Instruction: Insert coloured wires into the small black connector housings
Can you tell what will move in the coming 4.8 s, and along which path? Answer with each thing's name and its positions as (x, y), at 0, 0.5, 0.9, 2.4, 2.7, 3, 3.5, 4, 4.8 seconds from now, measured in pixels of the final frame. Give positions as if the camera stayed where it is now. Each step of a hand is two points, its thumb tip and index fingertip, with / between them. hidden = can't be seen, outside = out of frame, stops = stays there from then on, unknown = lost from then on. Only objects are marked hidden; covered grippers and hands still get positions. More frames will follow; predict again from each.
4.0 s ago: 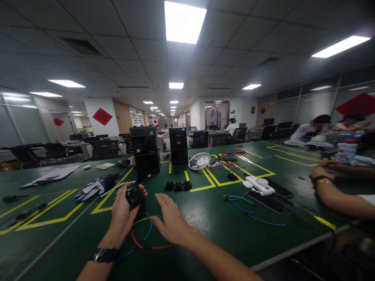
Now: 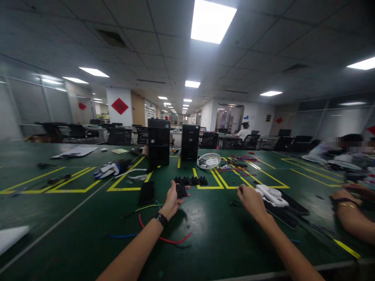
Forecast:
black connector housing: (203, 181) (203, 181) (203, 181) (203, 181) (203, 181) (203, 181) (203, 181) (210, 179) (231, 180)
black connector housing: (181, 190) (176, 187) (177, 189) (173, 186) (165, 183) (156, 179) (213, 180) (217, 181) (239, 180)
black connector housing: (178, 180) (178, 180) (178, 180) (178, 180) (178, 180) (178, 180) (180, 179) (184, 180) (188, 184)
short blue wire: (239, 188) (183, 192) (182, 196) (179, 192) (176, 188) (172, 208) stops
right hand: (238, 189)/(238, 191) (182, 195)/(177, 192) (184, 199)/(178, 194) (183, 195)/(180, 201) (181, 191)/(177, 198) (174, 203)/(174, 190) (211, 185)/(209, 175) (220, 182)/(218, 171) (238, 189)/(237, 190)

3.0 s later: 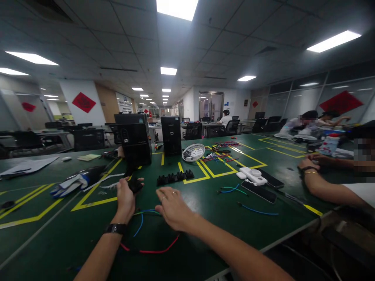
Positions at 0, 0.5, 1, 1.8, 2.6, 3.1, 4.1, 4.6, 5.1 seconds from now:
black connector housing: (189, 175) (189, 175) (197, 172) (218, 169) stops
black connector housing: (135, 184) (201, 173) (204, 173) (226, 168) stops
black connector housing: (162, 180) (165, 178) (170, 177) (173, 183) (160, 184) (163, 185) (161, 189) (144, 179) (173, 178)
yellow-green wire: (233, 188) (233, 188) (233, 188) (227, 188) (172, 193) (172, 193) (168, 194) (158, 224) (158, 224)
left hand: (125, 179)/(130, 176) (166, 173)/(165, 169) (172, 181)/(173, 174) (180, 186)/(173, 176) (164, 192)/(160, 177) (167, 193)/(164, 179) (157, 179)/(165, 180) (137, 173)/(141, 173) (167, 184)/(168, 183)
right hand: (157, 209)/(156, 193) (199, 178)/(195, 168) (208, 173)/(204, 162) (225, 177)/(224, 179) (174, 191)/(173, 197) (175, 192)/(173, 200) (169, 191)/(169, 202) (159, 205)/(158, 197) (170, 186)/(169, 176)

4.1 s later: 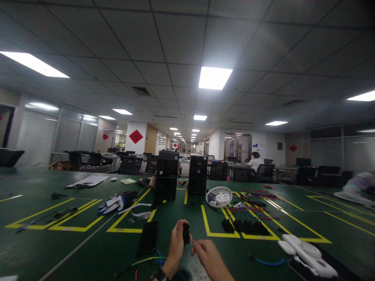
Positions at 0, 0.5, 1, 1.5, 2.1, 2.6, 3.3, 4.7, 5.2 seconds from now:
black connector housing: (186, 233) (172, 216) (196, 225) (191, 229) stops
black connector housing: (227, 226) (227, 226) (227, 226) (213, 227) (195, 230) (193, 230) (193, 233) (191, 234) (186, 230)
yellow-green wire: (192, 242) outside stops
short blue wire: (270, 263) (270, 263) (270, 263) (270, 263) (276, 264) (212, 232) (201, 238) (200, 244) (195, 242)
left hand: (183, 219)/(189, 224) (166, 208)/(169, 209) (190, 229)/(190, 229) (197, 242)/(197, 241) (190, 225)/(193, 225) (190, 225)/(192, 223) (188, 224)/(188, 223) (197, 240)/(191, 223) (193, 230)/(185, 220)
right hand: (193, 239)/(190, 255) (181, 255)/(181, 242) (192, 233)/(191, 220) (221, 228)/(217, 223) (237, 245)/(230, 235) (214, 233)/(211, 232) (201, 240)/(197, 236) (200, 247)/(198, 248) (197, 247)/(194, 250)

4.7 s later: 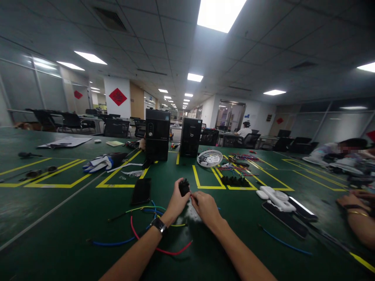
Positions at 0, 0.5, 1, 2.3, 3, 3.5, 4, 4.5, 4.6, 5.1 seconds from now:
black connector housing: (185, 183) (185, 183) (185, 183) (186, 180) hidden hidden (194, 182) stops
black connector housing: (184, 187) (180, 185) (169, 178) (194, 184) hidden hidden hidden hidden hidden hidden
black connector housing: (226, 180) (226, 180) (226, 180) (226, 180) (189, 183) (191, 185) (187, 189) stops
short blue wire: (192, 194) (188, 193) (183, 197) (187, 214) stops
blue wire: (284, 244) (284, 244) (284, 244) (284, 244) (284, 244) (301, 248) (199, 184) (196, 190) stops
left hand: (190, 192)/(184, 179) (187, 184)/(179, 177) (157, 171)/(163, 171) (186, 187)/(187, 178) (189, 176)/(193, 178) (188, 185)/(192, 183) (186, 185)/(188, 182) stops
right hand: (193, 197)/(190, 197) (191, 197)/(187, 199) (187, 199)/(183, 207) (201, 181)/(201, 170) (194, 186)/(197, 168) (265, 232)/(261, 230) (200, 187)/(198, 188) (197, 191)/(196, 193) (197, 191)/(196, 194) (196, 193)/(195, 197)

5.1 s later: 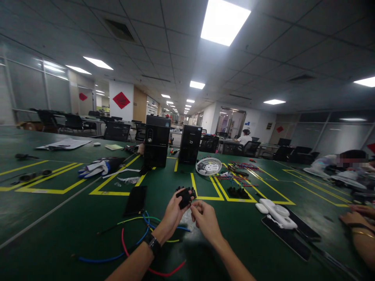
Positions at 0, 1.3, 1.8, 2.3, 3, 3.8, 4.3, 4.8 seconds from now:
black connector housing: (185, 198) (173, 196) (172, 193) (178, 199) (180, 193) stops
red wire: (151, 270) (151, 270) (151, 270) (151, 270) (151, 270) (247, 231) (260, 241) (260, 241)
long blue wire: (108, 259) (108, 259) (108, 259) (108, 259) (132, 248) hidden hidden hidden
green wire: (130, 219) (130, 219) (130, 219) (130, 219) (130, 219) (130, 219) (130, 219) (268, 226)
yellow-green wire: (172, 241) (172, 241) (172, 241) (172, 241) (172, 241) (242, 234) hidden hidden
blue wire: (192, 204) (179, 232) (177, 215) (174, 229) hidden hidden hidden hidden
left hand: (183, 196)/(184, 189) (183, 196)/(178, 188) (160, 184)/(168, 184) unknown
right hand: (192, 205)/(191, 209) (185, 216)/(181, 208) (185, 210)/(182, 220) (181, 212)/(185, 189) (174, 217)/(174, 198) (263, 245)/(250, 236) (233, 211)/(228, 199) (273, 184)/(266, 185)

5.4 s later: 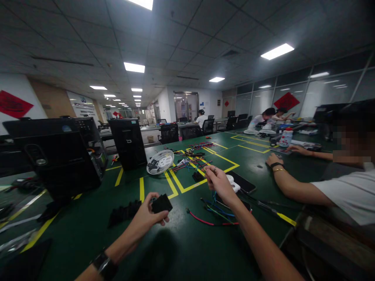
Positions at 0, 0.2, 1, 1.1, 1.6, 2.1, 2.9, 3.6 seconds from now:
black connector housing: (161, 205) (143, 234) (124, 258) (128, 258) (129, 260) (124, 264) (127, 250) (119, 249)
red wire: (214, 225) (214, 225) (214, 225) (214, 225) (214, 225) (214, 225) (207, 227) (176, 262)
green wire: (215, 199) hidden hidden hidden hidden hidden outside outside
left hand: (169, 209)/(161, 198) (152, 242)/(143, 227) outside/(122, 251) outside/(125, 251) (132, 280)/(129, 248) outside/(122, 252) (112, 252)/(116, 242) (104, 254)/(110, 239)
right hand: (206, 169)/(203, 171) (202, 171)/(200, 174) (194, 145)/(192, 154) (191, 157)/(192, 166) (207, 193)/(208, 185) (198, 195)/(198, 195) (179, 214)/(179, 215) (118, 247)/(130, 247)

